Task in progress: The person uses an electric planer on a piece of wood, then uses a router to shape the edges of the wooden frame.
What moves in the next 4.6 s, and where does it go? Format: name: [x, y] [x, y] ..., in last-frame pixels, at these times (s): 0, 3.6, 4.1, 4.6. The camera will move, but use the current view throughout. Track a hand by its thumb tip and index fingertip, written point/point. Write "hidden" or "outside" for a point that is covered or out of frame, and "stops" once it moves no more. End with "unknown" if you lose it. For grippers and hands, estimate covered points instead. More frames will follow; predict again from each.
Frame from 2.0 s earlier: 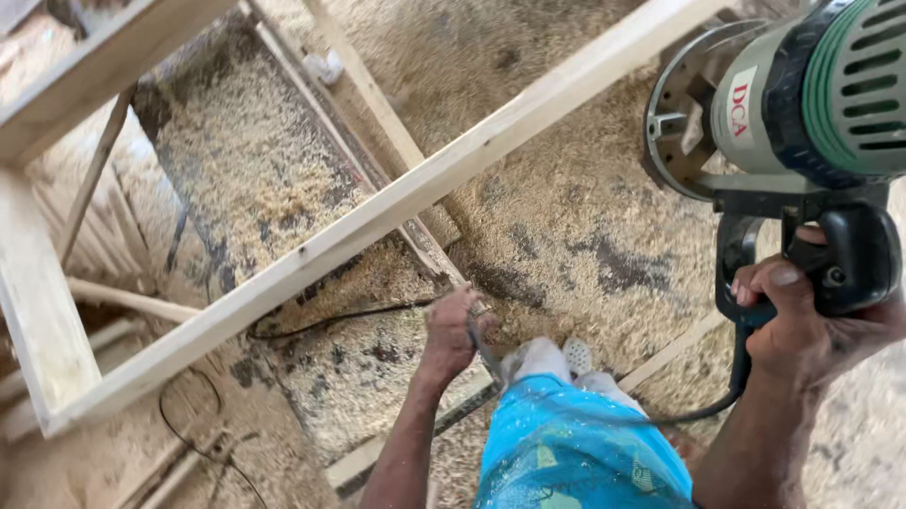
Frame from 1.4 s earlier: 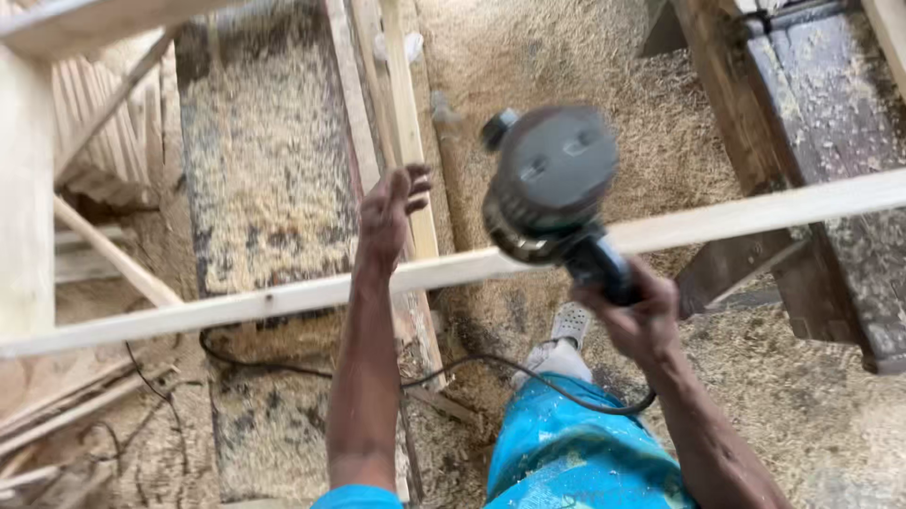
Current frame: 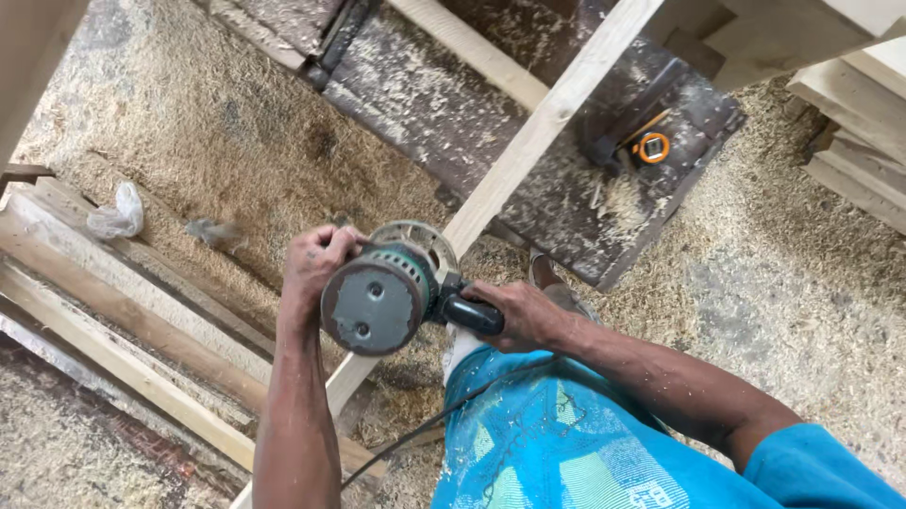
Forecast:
green and grey corded electric router: [389, 293] hidden [631, 46] [575, 65]

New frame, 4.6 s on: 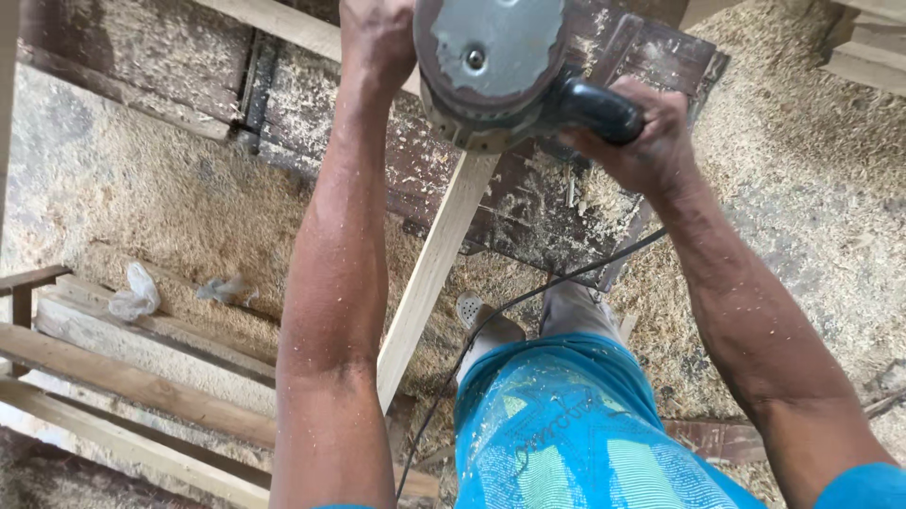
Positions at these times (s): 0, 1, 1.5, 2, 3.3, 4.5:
green and grey corded electric router: [495, 64] [389, 292] outside [557, 10] [357, 413] [576, 32]
right hand: [571, 125]/[582, 111] [475, 323]/[490, 307] [626, 39]/[647, 29] [637, 41]/[658, 36] [426, 442]/[437, 428] [606, 107]/[622, 101]

